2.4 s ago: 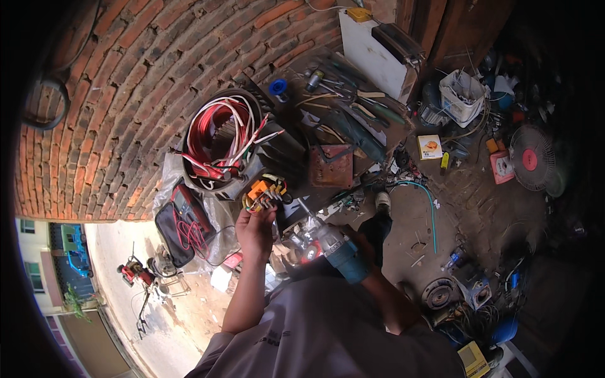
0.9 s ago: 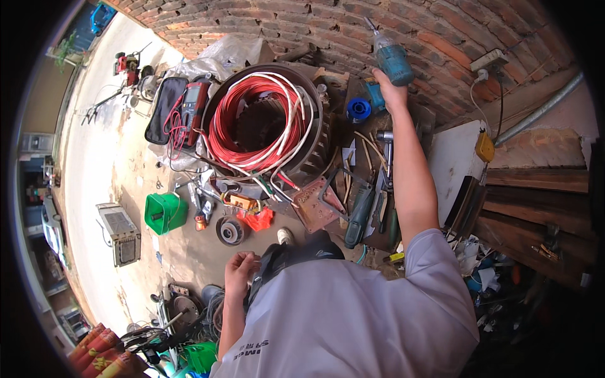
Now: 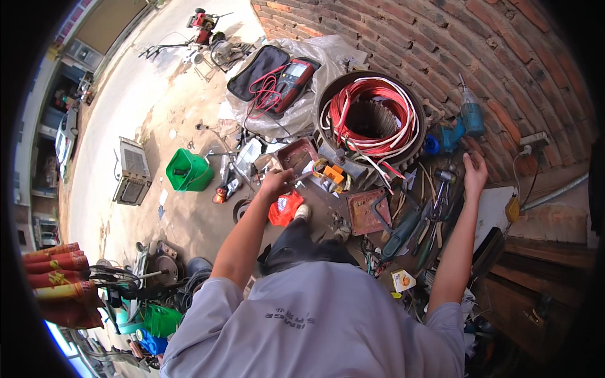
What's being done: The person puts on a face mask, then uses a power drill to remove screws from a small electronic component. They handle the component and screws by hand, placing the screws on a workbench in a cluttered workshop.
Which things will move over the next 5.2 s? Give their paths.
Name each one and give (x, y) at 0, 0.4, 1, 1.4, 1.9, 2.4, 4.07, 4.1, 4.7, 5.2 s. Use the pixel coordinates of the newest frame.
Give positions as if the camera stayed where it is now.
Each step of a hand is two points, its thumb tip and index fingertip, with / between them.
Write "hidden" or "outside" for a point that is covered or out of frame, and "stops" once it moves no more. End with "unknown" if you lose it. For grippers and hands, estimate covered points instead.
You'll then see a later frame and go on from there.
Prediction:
grey and red metal terminal box: (297, 159) (292, 171) (311, 214) (331, 239) (337, 240) (339, 232) (319, 147) stops
left hand: (290, 172)/(291, 177) (280, 187)/(283, 181) (282, 223)/(291, 204) (300, 250)/(311, 226) (300, 253)/(313, 231) (307, 175)/(319, 176) (292, 153)/(317, 144) (293, 150)/(320, 145) (295, 174)/(318, 157) (299, 178)/(315, 162)
right hand: (467, 154)/(472, 151) (440, 230)/(441, 226) (314, 231)/(315, 226) (332, 258)/(339, 247) (327, 254)/(336, 243) (336, 236)/(348, 230) (327, 174)/(343, 171) stops

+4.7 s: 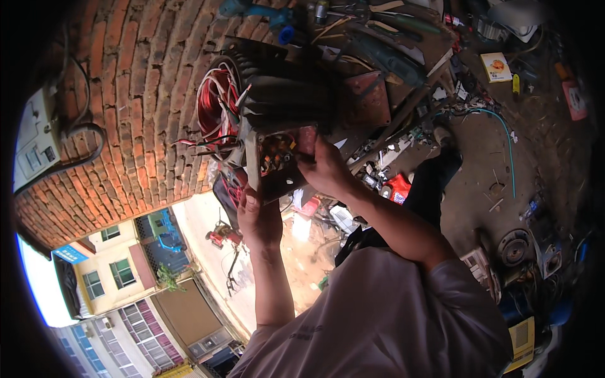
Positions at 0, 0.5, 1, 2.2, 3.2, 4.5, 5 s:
left hand: (251, 197)/(257, 167) (276, 191)/(265, 170) (275, 193)/(266, 171) (264, 188)/(247, 174) (254, 179)/(235, 170) (364, 115)/(356, 106) (359, 121)/(352, 114)
right hand: (301, 157)/(298, 136) (299, 156)/(295, 134) (300, 159)/(299, 140) (293, 148)/(291, 143) (290, 162)/(300, 161) (377, 112)/(379, 107) (404, 111)/(403, 106)

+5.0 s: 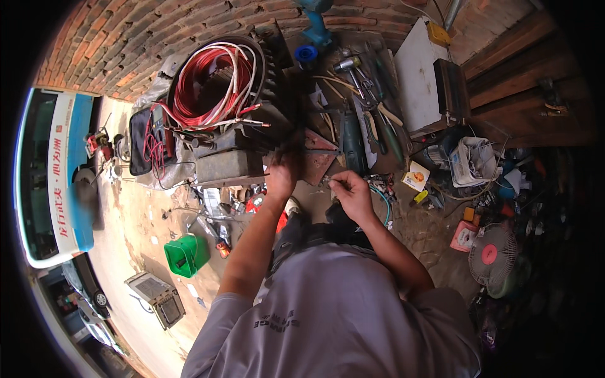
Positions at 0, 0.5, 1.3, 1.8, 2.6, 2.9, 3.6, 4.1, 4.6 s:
handful of small screws and washers: hidden (321, 186) (315, 186) (307, 188) (302, 196) (304, 195) (303, 189) (305, 187) (300, 175)
left hand: (293, 160)/(293, 151) (317, 181)/(323, 180) (299, 179)/(317, 165) (298, 189)/(313, 173) (291, 193)/(307, 179) (289, 189)/(310, 167) (297, 188)/(310, 162) (299, 185)/(304, 166) (292, 172)/(298, 159)
right hand: (331, 183)/(334, 179) (328, 185)/(328, 181) (347, 163)/(345, 156) (341, 178)/(340, 173) (340, 177)/(339, 173) (344, 174)/(342, 168) (314, 198)/(310, 191) (306, 206)/(305, 203) (302, 194)/(301, 188)

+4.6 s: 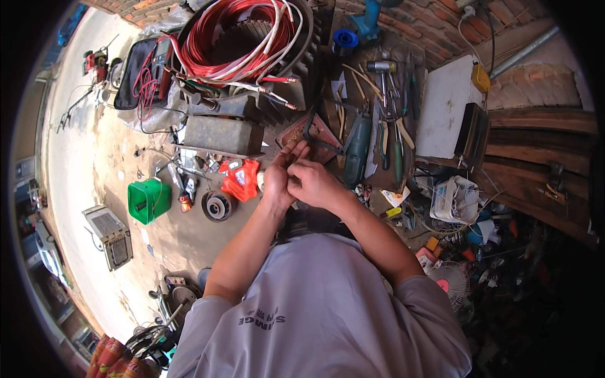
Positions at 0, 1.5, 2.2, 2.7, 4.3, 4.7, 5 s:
handful of small screws and washers: (292, 159) (304, 166) (293, 179) (285, 189) hidden hidden hidden
left hand: (286, 153)/(295, 141) (294, 152)/(305, 143) (296, 154)/(313, 147) (282, 175)/(297, 173) (293, 184)/(302, 185) stops
right hand: (290, 181)/(290, 174) (330, 136)/(322, 136) (339, 148)/(337, 149) (319, 148)/(320, 144) (325, 136)/(324, 133) (323, 136)/(320, 132) (317, 137)/(312, 132)

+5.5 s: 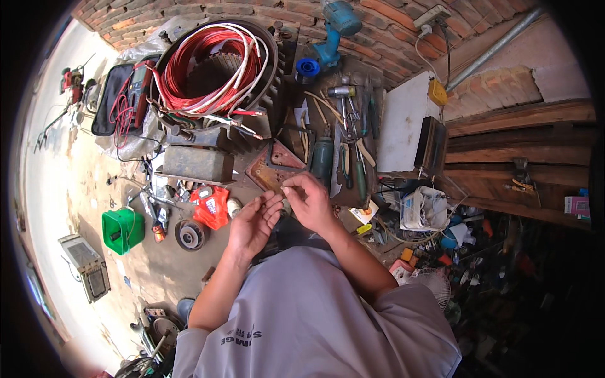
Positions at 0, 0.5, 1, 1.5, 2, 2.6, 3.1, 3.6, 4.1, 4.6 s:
dark green cordless drill: hidden hidden hidden hidden hidden (116, 237) (116, 237) (116, 236) (82, 244) (132, 300)
handful of small screws and washers: hidden (283, 211) (268, 231) hidden hidden hidden hidden hidden hidden hidden
left hand: (258, 197)/(271, 196) (274, 208)/(281, 209) (261, 229)/(271, 230) (206, 281)/(213, 277) (156, 306)/(158, 303) (130, 291)/(132, 288) (135, 262)/(138, 263) (134, 257)/(137, 257) (140, 255)/(143, 254) (117, 275)/(117, 272)
right hand: (287, 190)/(289, 184) (291, 214)/(290, 206) (271, 230)/(267, 226) (225, 263)/(223, 257) (299, 264)/(302, 263) (161, 211)/(165, 211) (122, 230)/(126, 233) (121, 227)/(123, 230) (96, 244)/(98, 237) (153, 307)/(152, 294)

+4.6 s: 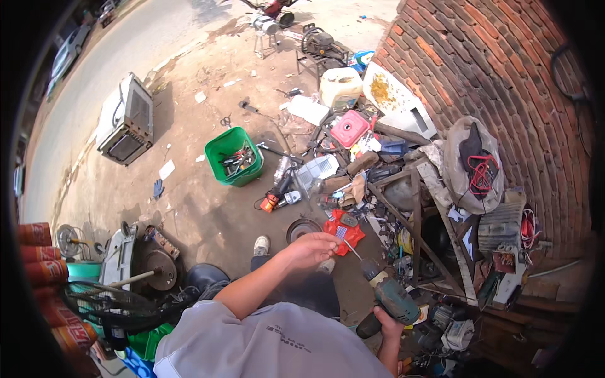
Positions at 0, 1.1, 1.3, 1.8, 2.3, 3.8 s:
grey and red metal terminal box: (505, 260) (505, 260) (505, 260) (497, 234) (499, 213) (504, 203)
dark green cordless drill: (393, 297) (464, 346) (467, 340) (463, 317) (471, 303) (475, 295)
left hand: (331, 244)/(337, 242) (484, 285)/(483, 288) (494, 281)/(492, 285) (490, 244)/(485, 242) (491, 226)/(487, 224) (494, 222)/(490, 211)
right hand: (373, 310)/(381, 296) (441, 336)/(447, 337) (445, 327)/(452, 326) (445, 300)/(453, 302) (458, 283)/(462, 288) (468, 275)/(469, 278)

